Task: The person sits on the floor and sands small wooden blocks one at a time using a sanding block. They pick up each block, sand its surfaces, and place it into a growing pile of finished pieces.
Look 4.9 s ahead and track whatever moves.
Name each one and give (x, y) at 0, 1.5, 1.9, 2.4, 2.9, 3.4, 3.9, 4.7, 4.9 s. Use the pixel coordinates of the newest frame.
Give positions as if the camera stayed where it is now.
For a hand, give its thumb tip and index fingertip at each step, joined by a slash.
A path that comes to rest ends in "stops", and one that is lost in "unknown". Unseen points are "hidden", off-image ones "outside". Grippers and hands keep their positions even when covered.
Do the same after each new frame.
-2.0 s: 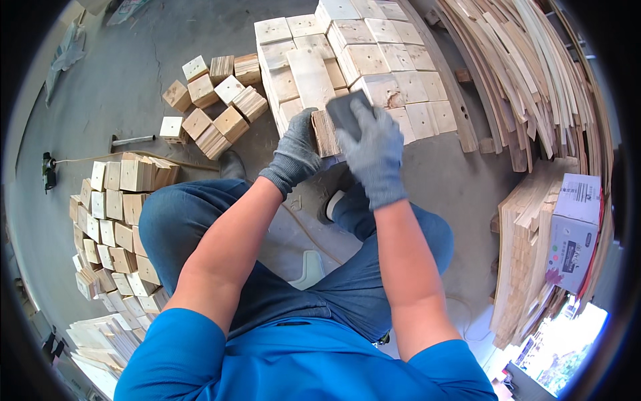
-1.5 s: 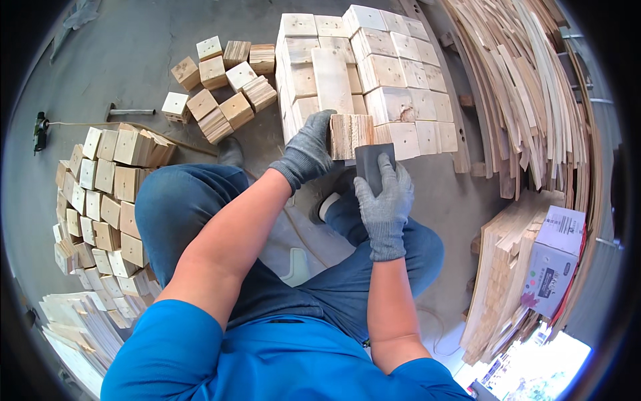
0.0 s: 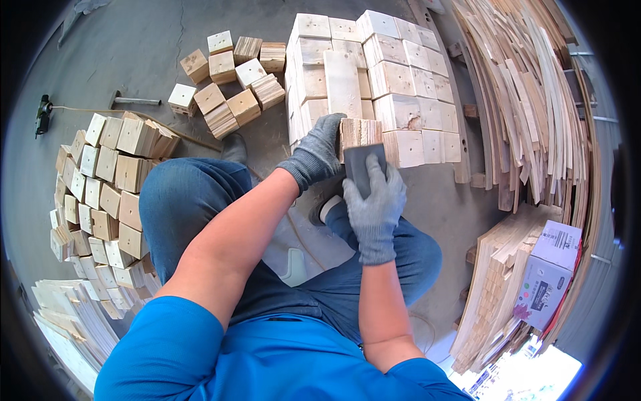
dark gray sanding block: (365, 167) (365, 163) (375, 101) (375, 175) (382, 125) (380, 113) (373, 174) (371, 174) (374, 143)
right hand: (349, 184)/(373, 156) (351, 179)/(374, 152) (364, 114)/(385, 92) (359, 188)/(382, 163) (368, 136)/(389, 116) (366, 125)/(388, 104) (357, 186)/(381, 162) (356, 186)/(379, 160) (361, 157)/(383, 132)

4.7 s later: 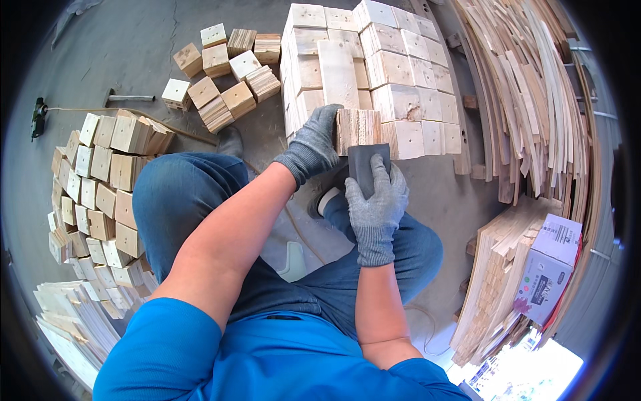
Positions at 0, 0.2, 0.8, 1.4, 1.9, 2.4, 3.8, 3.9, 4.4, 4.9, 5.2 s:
dark gray sanding block: (369, 166) (372, 134) (381, 165) (388, 124) (390, 102) (392, 167) (373, 124) (368, 153) (369, 88) (368, 165) (384, 96)
right hand: (353, 179)/(377, 152) (358, 148)/(381, 122) (365, 176)/(390, 152) (372, 137)/(396, 117) (378, 115)/(400, 95) (376, 181)/(402, 159) (358, 141)/(382, 114) (352, 172)/(377, 142) (358, 106)/(379, 82) (353, 183)/(377, 153) (374, 111)/(395, 88)

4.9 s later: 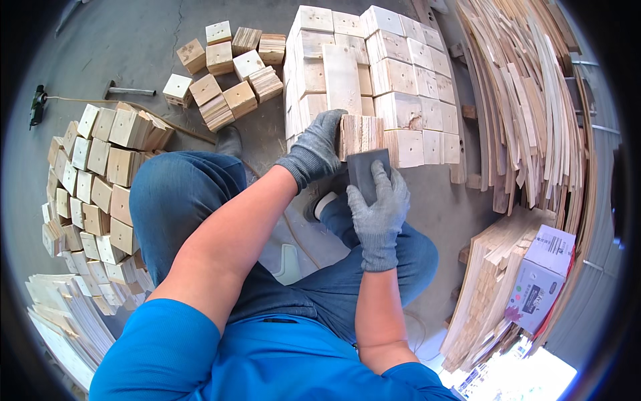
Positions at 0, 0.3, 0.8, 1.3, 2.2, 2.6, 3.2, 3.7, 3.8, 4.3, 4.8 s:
layered wooden block: (361, 134) (360, 138) (357, 137) (350, 132) (352, 125) (347, 126) (346, 127) (355, 127) (354, 126) (353, 123) (356, 113)
dark gray sanding block: (369, 172) (387, 105) (428, 149) (429, 149) (427, 149) (414, 158) (379, 128) (383, 162) (384, 150) (370, 151) (372, 148)
left hand: (353, 156)/(345, 113) (354, 159)/(345, 114) (349, 165)/(341, 110) (338, 159)/(334, 104) (324, 163)/(347, 129) (331, 155)/(326, 90) (340, 153)/(337, 100) (345, 153)/(341, 101) (344, 153)/(341, 102) (346, 147)/(341, 101) (349, 141)/(336, 95)
right hand: (352, 190)/(378, 161) (377, 118)/(398, 97) (417, 156)/(440, 140) (417, 161)/(440, 146) (415, 162)/(438, 148) (401, 172)/(426, 154) (364, 141)/(391, 120) (365, 172)/(394, 152) (366, 161)/(395, 141) (351, 165)/(378, 141) (359, 168)/(382, 139)

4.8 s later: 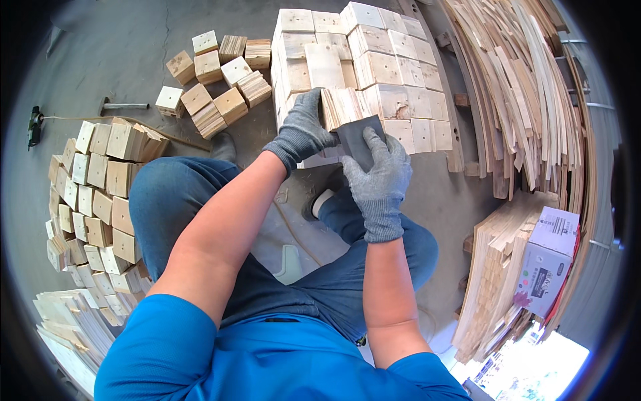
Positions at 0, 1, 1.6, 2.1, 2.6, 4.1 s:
layered wooden block: (344, 108) (340, 124) (333, 124) (349, 119) (338, 125) (346, 123)
dark gray sanding block: (361, 140) (366, 99) (346, 83) (351, 152) (352, 76) (372, 89)
left hand: (339, 136)/(323, 92) (345, 145)/(329, 99) (346, 146)/(329, 100) (343, 141)/(329, 100) (348, 147)/(331, 99) (340, 143)/(330, 100)
right hand: (349, 161)/(370, 131) (351, 114)/(375, 93) (335, 100)/(357, 75) (334, 168)/(360, 141) (339, 92)/(361, 69) (361, 105)/(383, 87)

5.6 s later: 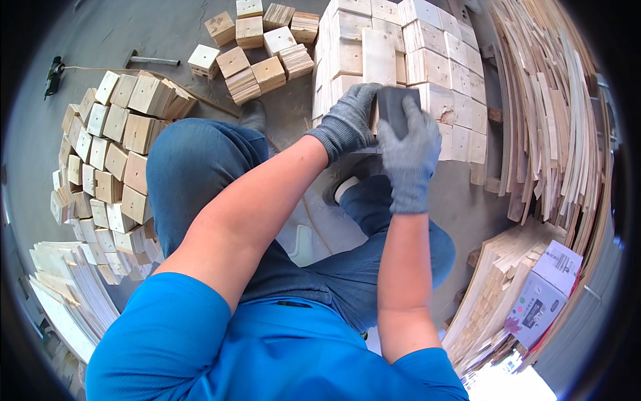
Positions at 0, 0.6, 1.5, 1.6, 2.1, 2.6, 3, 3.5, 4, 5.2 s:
layered wooden block: (378, 118) (384, 118) (385, 111) (386, 110) (393, 113) (385, 116) (385, 117) (381, 118) (389, 123) (386, 121)
dark gray sanding block: (398, 109) (401, 102) (440, 153) (441, 155) (442, 155) (441, 155) (435, 154) (415, 140) (429, 99) (419, 113)
left hand: (383, 132)/(380, 86) (389, 127)/(385, 94) (373, 139)/(364, 75) (373, 139)/(368, 74) (372, 134)/(389, 86) (358, 152)/(384, 128) (361, 148)/(368, 88) (371, 145)/(369, 89) (380, 146)/(375, 96) (387, 145)/(377, 94)
right hand: (382, 126)/(408, 101) (385, 127)/(406, 98) (429, 166)/(449, 147) (432, 167)/(452, 150) (431, 171)/(454, 153) (428, 172)/(452, 153) (423, 167)/(445, 151) (403, 152)/(426, 137) (416, 111)/(440, 99) (403, 130)/(429, 109)

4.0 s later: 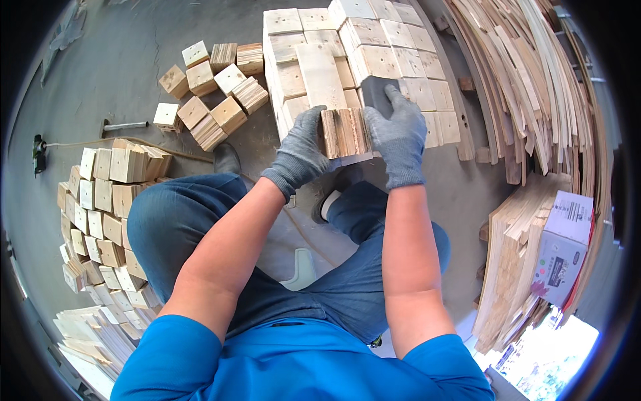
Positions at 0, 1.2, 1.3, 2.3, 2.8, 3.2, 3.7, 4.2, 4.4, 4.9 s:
layered wooden block: (346, 132) (342, 131) (340, 131) (336, 134) (344, 125) (337, 134) (351, 130) (347, 133) (353, 127) (306, 73)
dark gray sanding block: (380, 95) (370, 114) (368, 114) (355, 94) (363, 143) (350, 84) (363, 176) (369, 100) (404, 123) (452, 163)
left hand: (344, 158)/(325, 109) (350, 155)/(326, 107) (350, 156)/(326, 107) (349, 156)/(327, 107) (346, 152)/(328, 106) (352, 155)/(329, 109) (346, 149)/(330, 109) (353, 144)/(338, 116) (353, 154)/(335, 110) (333, 115)/(277, 51)
right hand: (369, 112)/(391, 91) (358, 137)/(380, 106) (357, 136)/(377, 106) (341, 113)/(362, 87) (346, 160)/(369, 133) (333, 105)/(357, 77) (345, 192)/(369, 162) (357, 117)/(375, 90) (398, 138)/(418, 113) (457, 152)/(455, 144)

